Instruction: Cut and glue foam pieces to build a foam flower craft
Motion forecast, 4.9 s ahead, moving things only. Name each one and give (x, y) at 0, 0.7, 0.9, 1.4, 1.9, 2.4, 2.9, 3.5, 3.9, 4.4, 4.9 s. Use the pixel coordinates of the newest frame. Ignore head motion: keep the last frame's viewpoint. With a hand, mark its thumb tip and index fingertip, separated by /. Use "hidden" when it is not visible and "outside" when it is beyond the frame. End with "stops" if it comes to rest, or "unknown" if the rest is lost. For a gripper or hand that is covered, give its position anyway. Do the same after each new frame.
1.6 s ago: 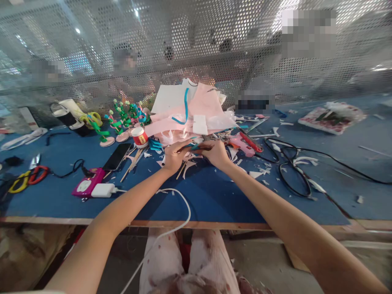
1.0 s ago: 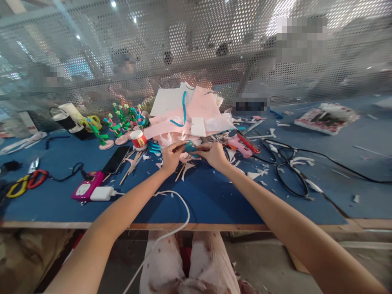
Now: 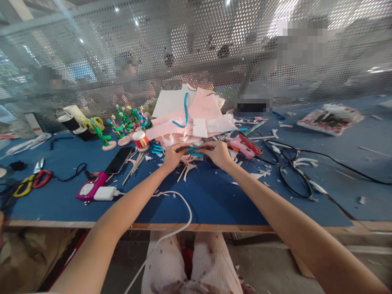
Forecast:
right hand: (196, 150)/(196, 149) (198, 148)/(196, 145) (199, 148)/(197, 144) (199, 148)/(197, 144) (199, 147)/(197, 140) (197, 148)/(198, 143) (196, 152)/(198, 150) (194, 153)/(200, 152) (194, 153)/(202, 155) (192, 153)/(202, 158) (195, 148)/(204, 159)

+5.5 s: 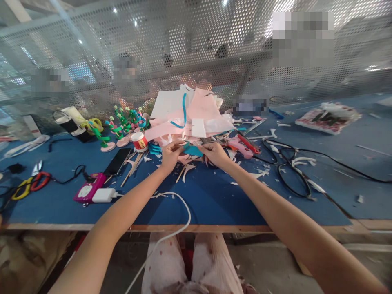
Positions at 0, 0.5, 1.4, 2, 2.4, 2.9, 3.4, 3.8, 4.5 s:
right hand: (194, 147)/(204, 158) (193, 149)/(203, 159) (193, 149)/(202, 159) (194, 147)/(203, 156) (194, 148)/(203, 156) (193, 148)/(201, 156) (191, 151)/(200, 157) (191, 152)/(199, 158) (189, 156)/(198, 159)

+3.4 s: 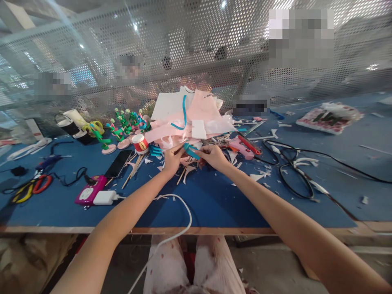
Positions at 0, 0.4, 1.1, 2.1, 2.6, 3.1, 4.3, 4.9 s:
right hand: (191, 153)/(201, 159) (191, 154)/(200, 159) (190, 157)/(199, 161) (189, 159)/(198, 162) (187, 160)/(195, 164) (187, 159)/(196, 163) (189, 157)/(194, 159) (191, 151)/(198, 159)

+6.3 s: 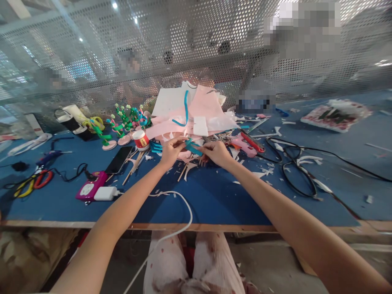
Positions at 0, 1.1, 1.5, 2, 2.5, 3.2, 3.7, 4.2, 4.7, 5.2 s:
left hand: (190, 143)/(189, 140) (190, 145)/(188, 143) (190, 144)/(189, 141) (190, 145)/(189, 141) (190, 144)/(189, 140) (190, 145)/(188, 144) (191, 144)/(188, 147) (192, 147)/(189, 148) (190, 147)/(188, 144) (193, 148)/(190, 147)
right hand: (194, 149)/(201, 157) (195, 149)/(205, 156) (195, 148)/(207, 155) (198, 143)/(209, 154) (200, 141)/(208, 154) (196, 146)/(206, 157) (196, 145)/(206, 158) (196, 144)/(208, 156) (198, 142)/(210, 154) (202, 140)/(211, 150)

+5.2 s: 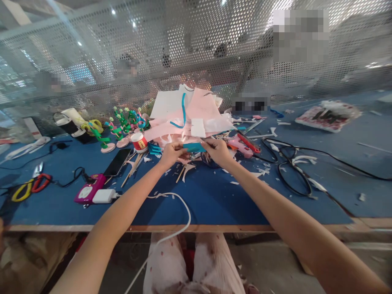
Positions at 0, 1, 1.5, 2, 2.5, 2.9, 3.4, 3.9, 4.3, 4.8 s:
teal foam piece: (193, 147) (194, 148) (195, 149) (194, 149) (192, 157) (191, 156) (192, 147) (189, 144) stops
left hand: (191, 150)/(188, 148) (188, 144)/(185, 149) (188, 144)/(185, 150) (188, 144)/(185, 150) (190, 149)/(185, 153) (189, 148)/(186, 151) (196, 148)/(192, 154) (191, 148)/(192, 155) (190, 147)/(190, 157) (187, 148)/(189, 156)
right hand: (200, 142)/(208, 152) (200, 141)/(208, 152) (202, 140)/(208, 153) (202, 139)/(207, 152) (192, 154)/(203, 160) (191, 155)/(201, 161) (194, 148)/(200, 154) (194, 147)/(200, 156) stops

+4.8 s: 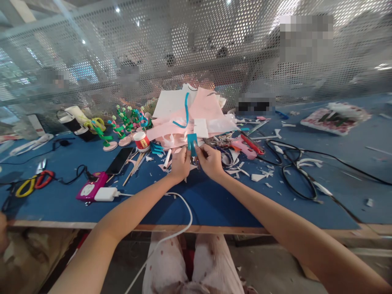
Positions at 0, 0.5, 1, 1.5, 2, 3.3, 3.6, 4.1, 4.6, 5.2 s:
teal foam piece: (192, 143) (192, 143) (192, 142) (189, 144) (187, 143) (181, 137) (180, 137) (180, 137) (183, 145) (192, 148)
large blue-handled scissors: (225, 154) (225, 154) (225, 154) (225, 154) (225, 154) hidden (209, 139) (214, 142) (214, 141) (220, 144)
left hand: (190, 148)/(191, 156) (189, 149)/(190, 153) (188, 150)/(189, 155) (185, 148)/(186, 154) (183, 147)/(184, 154) (179, 142)/(180, 146) (179, 141)/(180, 146) (179, 139)/(178, 149) (185, 144)/(183, 151) (194, 154)/(187, 157)
right hand: (195, 147)/(199, 157) (195, 147)/(200, 157) (194, 148)/(200, 157) (229, 143)/(235, 137) (239, 137)/(260, 133) unknown

